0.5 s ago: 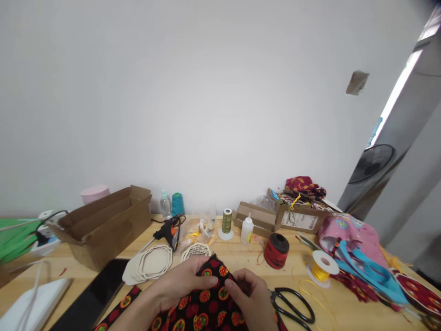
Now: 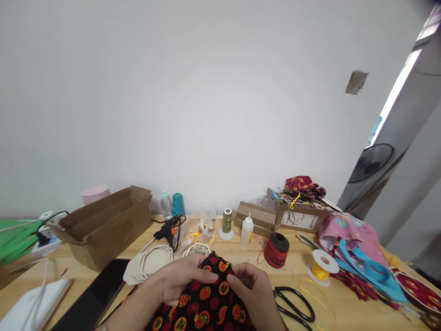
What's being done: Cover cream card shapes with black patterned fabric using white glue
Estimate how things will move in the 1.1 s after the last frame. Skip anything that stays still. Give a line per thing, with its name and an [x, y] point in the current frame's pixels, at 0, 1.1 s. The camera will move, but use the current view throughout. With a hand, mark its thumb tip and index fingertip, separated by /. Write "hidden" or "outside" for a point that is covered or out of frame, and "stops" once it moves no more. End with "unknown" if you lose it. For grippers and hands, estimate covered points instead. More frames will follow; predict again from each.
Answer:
large black patterned fabric: [205, 302] [221, 255]
left hand: [218, 282]/[225, 277] [172, 229]/[181, 219]

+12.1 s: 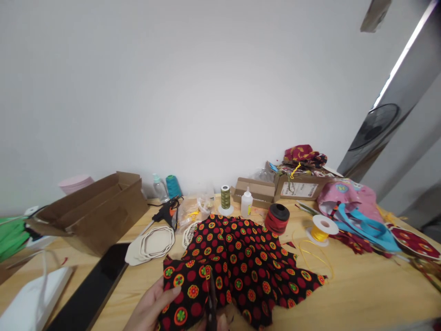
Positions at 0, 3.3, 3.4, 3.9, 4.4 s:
large black patterned fabric: [238, 267] [235, 261] [235, 261] [233, 259] [234, 256]
left hand: [187, 281]/[181, 262] [174, 293]/[183, 262] [174, 294]/[183, 263] [175, 292]/[188, 262] [175, 300]/[193, 256]

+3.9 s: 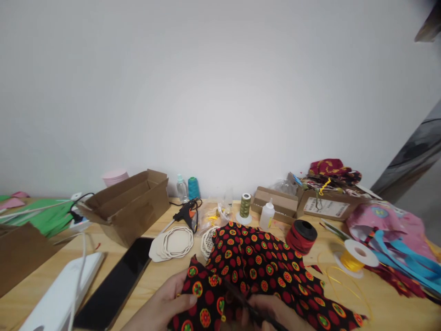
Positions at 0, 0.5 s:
left hand: [203, 298]/[213, 268] [204, 307]/[217, 262]

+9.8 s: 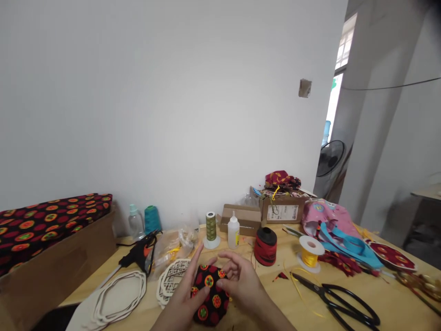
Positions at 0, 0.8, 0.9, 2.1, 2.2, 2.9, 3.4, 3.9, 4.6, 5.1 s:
small black patterned fabric piece: [209, 294] [212, 275] [215, 282] [213, 277] [215, 276] [203, 305] outside outside outside hidden
cream card shape: hidden hidden hidden hidden hidden [232, 259] [221, 280] [216, 285] [210, 283] [187, 265]
left hand: [208, 280]/[198, 243] [211, 269]/[211, 255] [212, 274]/[212, 255] [204, 266]/[200, 245] [205, 266]/[201, 246] [200, 288]/[205, 248] [179, 330]/[198, 290] [187, 316]/[197, 296] [204, 289]/[207, 262] [187, 260]/[189, 253]
right hand: [219, 285]/[218, 255] [220, 273]/[224, 249] [217, 278]/[218, 260] [209, 310]/[215, 250] [211, 294]/[217, 248] [240, 247]/[222, 248] [225, 267]/[220, 266] [221, 273]/[222, 260] [218, 275]/[220, 268] [232, 239]/[240, 218]

